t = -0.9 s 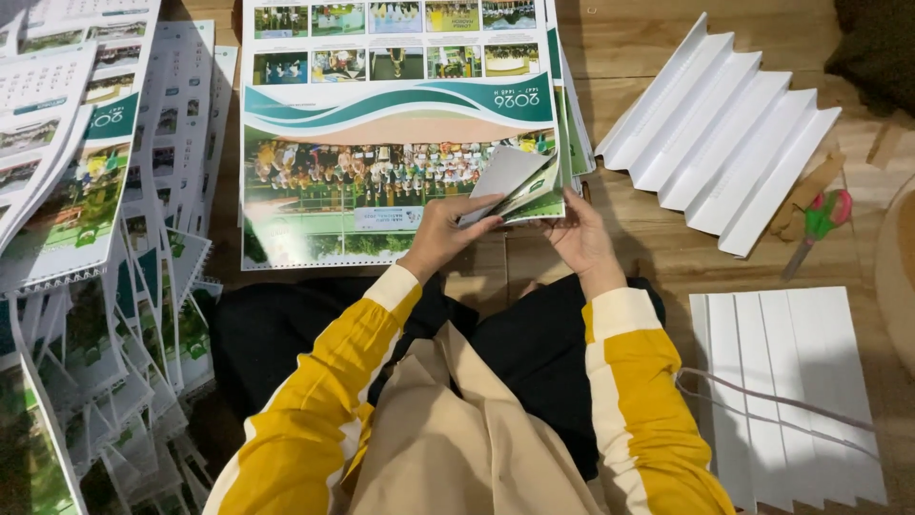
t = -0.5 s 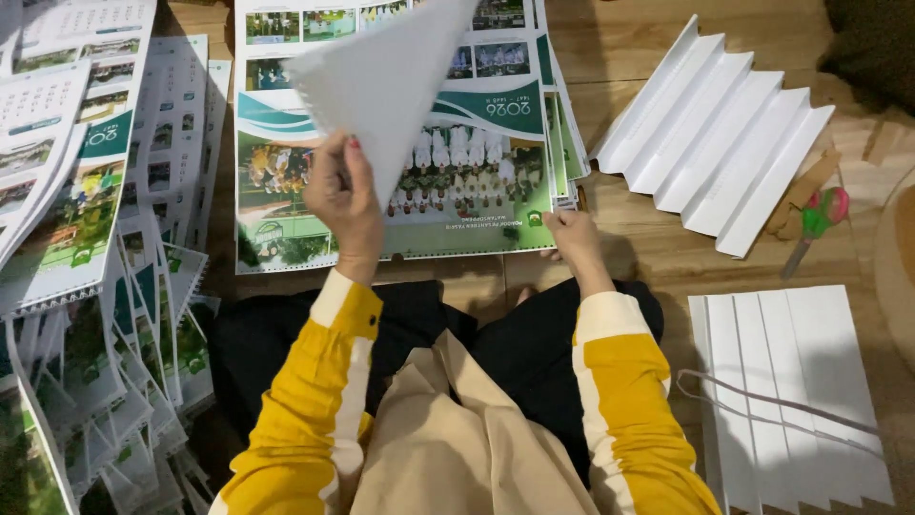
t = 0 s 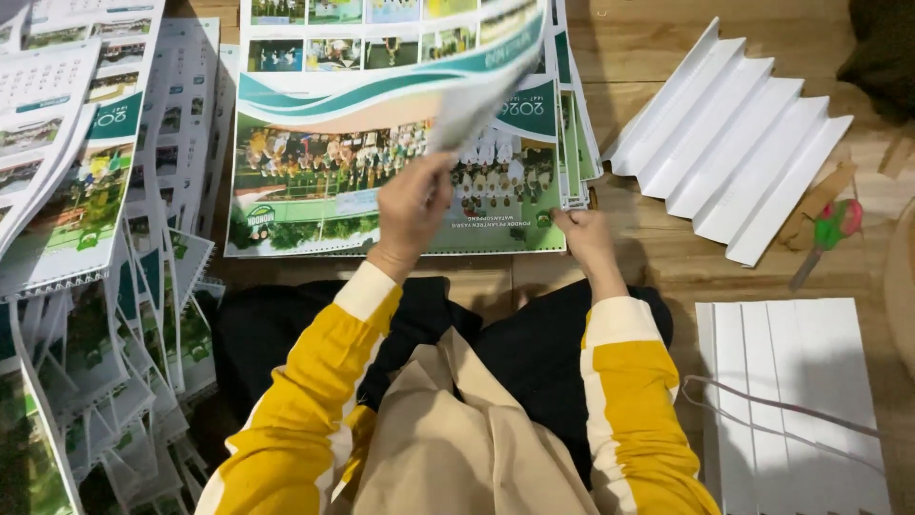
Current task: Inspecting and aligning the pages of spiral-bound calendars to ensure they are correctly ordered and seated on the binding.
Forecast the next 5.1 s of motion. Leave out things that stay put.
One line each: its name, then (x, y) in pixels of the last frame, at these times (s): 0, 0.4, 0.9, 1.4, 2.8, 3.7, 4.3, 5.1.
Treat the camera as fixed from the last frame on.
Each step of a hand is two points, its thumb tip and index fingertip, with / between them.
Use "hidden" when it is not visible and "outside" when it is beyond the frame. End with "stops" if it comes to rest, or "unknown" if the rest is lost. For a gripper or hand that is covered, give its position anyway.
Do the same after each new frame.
green and white 2026 calendar pages: (379, 112) (400, 126) (404, 128) (405, 124) (400, 128) (357, 112) (398, 131) (402, 129)
left hand: (446, 172)/(454, 166) (508, 239)/(512, 232) (513, 227)/(532, 216) (522, 226)/(530, 204) (515, 238)/(519, 219) (359, 106)/(337, 74) (509, 223)/(544, 210) (274, 239)/(217, 219)
right hand: (559, 216)/(556, 227) (559, 219)/(553, 213) (561, 200)/(559, 205) (568, 195)/(552, 198) (564, 194)/(552, 195) (562, 211)/(555, 206) (569, 203)/(558, 207) (553, 221)/(569, 194)

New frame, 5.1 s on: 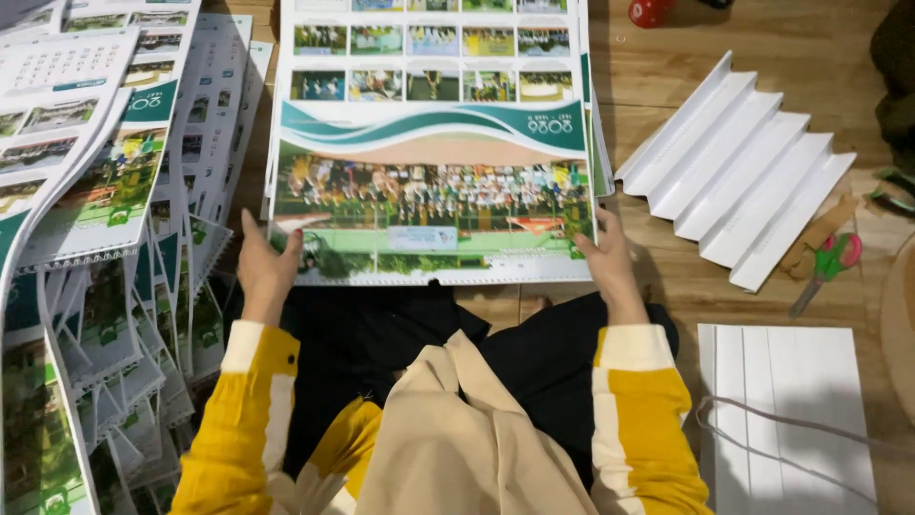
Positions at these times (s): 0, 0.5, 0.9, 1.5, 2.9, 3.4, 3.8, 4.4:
green and white 2026 calendar pages: (433, 136) (427, 146) (437, 138) (503, 24) (452, 157) (445, 160) (445, 164) (424, 169)
left hand: (297, 234)/(243, 210) (276, 242)/(280, 238) (300, 186)/(293, 179) (298, 15)/outside (321, 203)/(304, 190) (319, 264)/(285, 224) (319, 264)/(288, 226) (300, 260)/(268, 231)
right hand: (574, 235)/(590, 210) (580, 261)/(583, 248) (565, 187)/(592, 184) (651, 42)/(660, 28) (590, 202)/(612, 193) (582, 266)/(609, 216) (588, 259)/(615, 224) (563, 255)/(579, 217)

